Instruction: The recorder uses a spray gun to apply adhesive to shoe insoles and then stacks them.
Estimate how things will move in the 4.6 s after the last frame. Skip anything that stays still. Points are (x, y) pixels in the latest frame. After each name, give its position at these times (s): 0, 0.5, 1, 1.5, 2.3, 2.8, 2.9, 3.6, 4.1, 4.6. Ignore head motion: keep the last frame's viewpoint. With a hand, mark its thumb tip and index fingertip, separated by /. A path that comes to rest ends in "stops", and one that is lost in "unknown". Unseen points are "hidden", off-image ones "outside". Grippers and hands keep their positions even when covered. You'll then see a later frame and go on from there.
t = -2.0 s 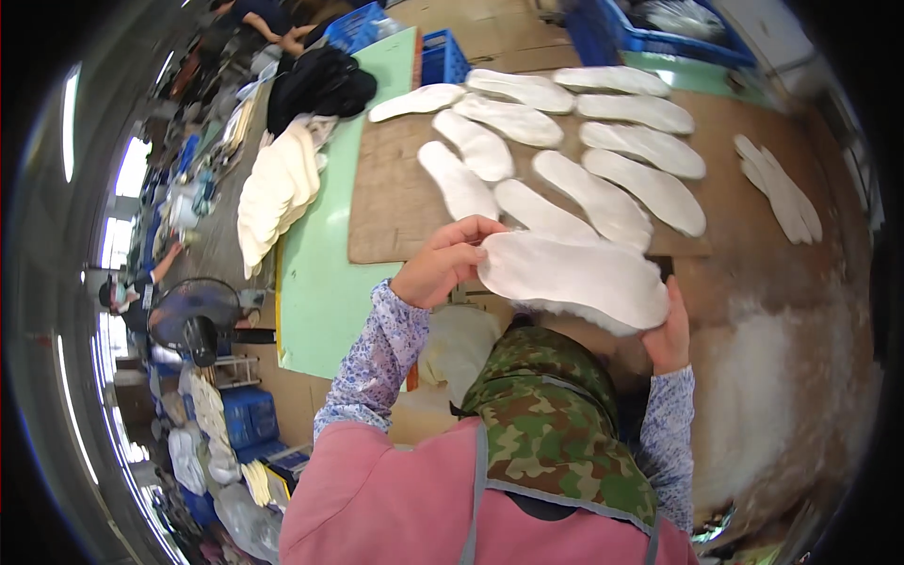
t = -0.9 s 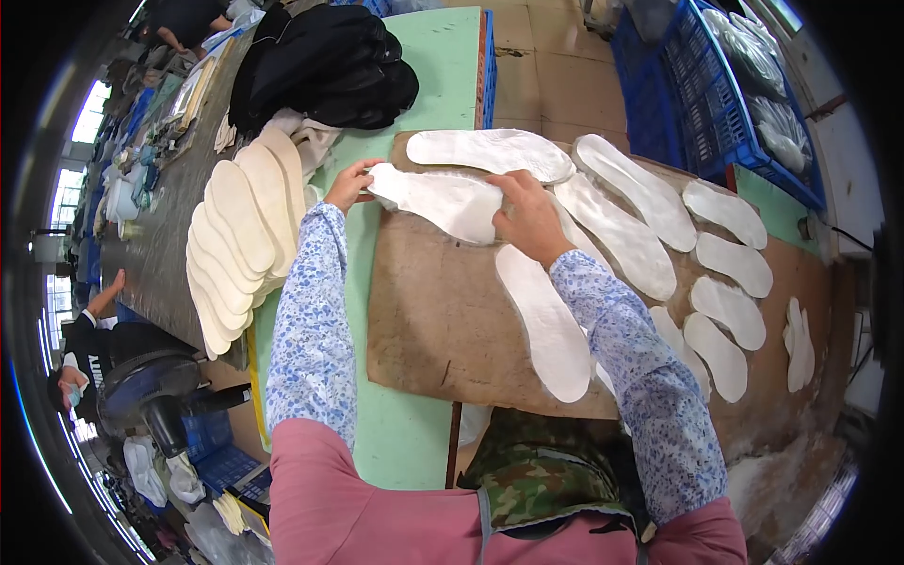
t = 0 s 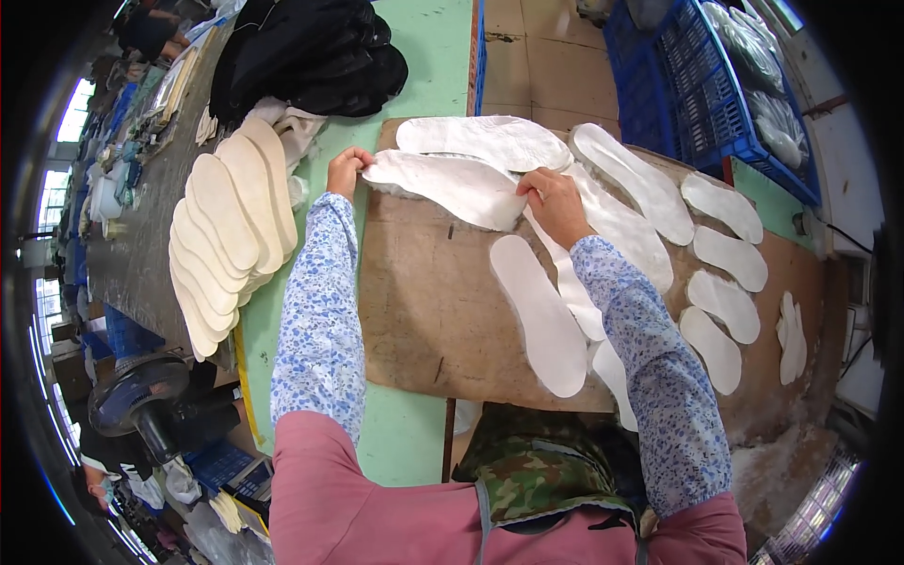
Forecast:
left hand: (361, 167)/(368, 160) (368, 172)/(362, 160) (363, 164)/(362, 154) (341, 173)/(339, 175) (386, 384)/(401, 390) (336, 282)/(335, 271) (442, 292)/(450, 293) (706, 439)/(695, 440) (666, 425)/(659, 424) (684, 450)/(666, 459)
right hand: (532, 191)/(524, 194) (538, 200)/(528, 166) (529, 216)/(525, 220) (555, 210)/(546, 186) (581, 425)/(576, 417) (611, 441)/(609, 435) (618, 447)/(617, 445) (673, 399)/(666, 387) (681, 340)/(669, 338) (693, 413)/(686, 402)

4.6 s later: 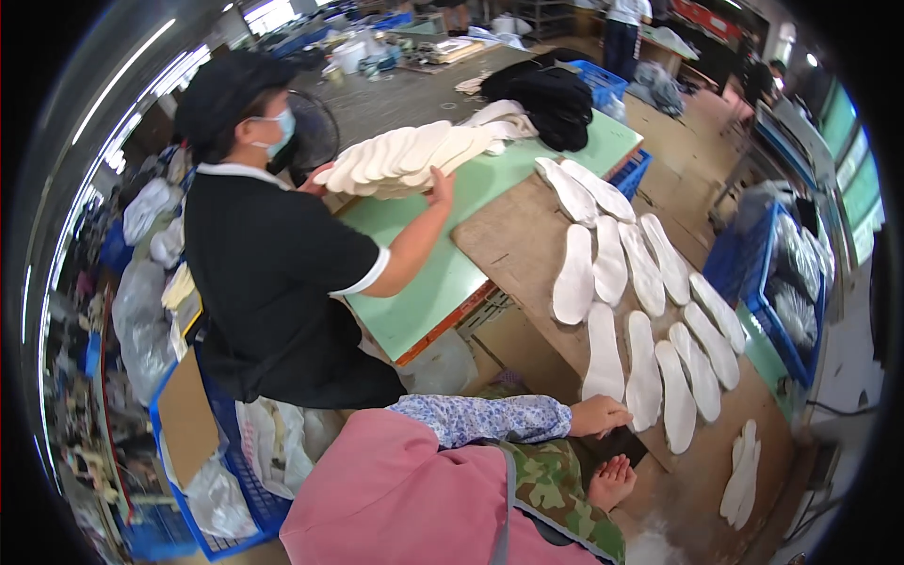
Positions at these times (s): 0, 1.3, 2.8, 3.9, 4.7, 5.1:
flat cream insole: (742, 473) (724, 467) outside stops
left hand: (630, 418)/(609, 428) (735, 417)/(738, 411) (632, 539)/(646, 551) (650, 549)/(648, 548) (585, 557)/outside (586, 554)/outside
right hand: (631, 468)/(628, 460) outside outside outside outside outside

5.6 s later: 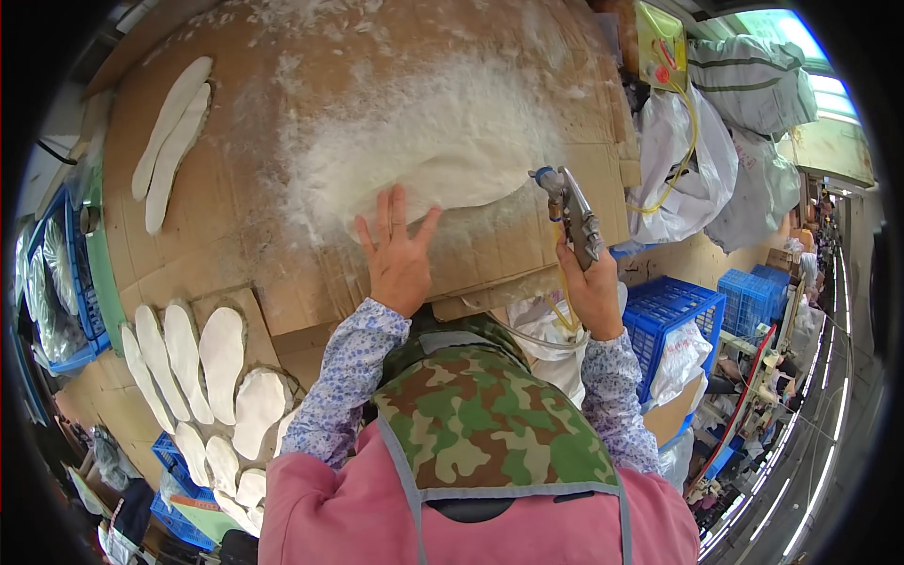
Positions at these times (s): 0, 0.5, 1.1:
metal spray gun with blue nozzle: (572, 212) (507, 223) (403, 265)
left hand: (406, 251)/(433, 211) (376, 275)/(382, 245) (370, 294)/(372, 268)
right hand: (564, 246)/(566, 237) (516, 258)/(520, 244) (448, 296)/(444, 272)

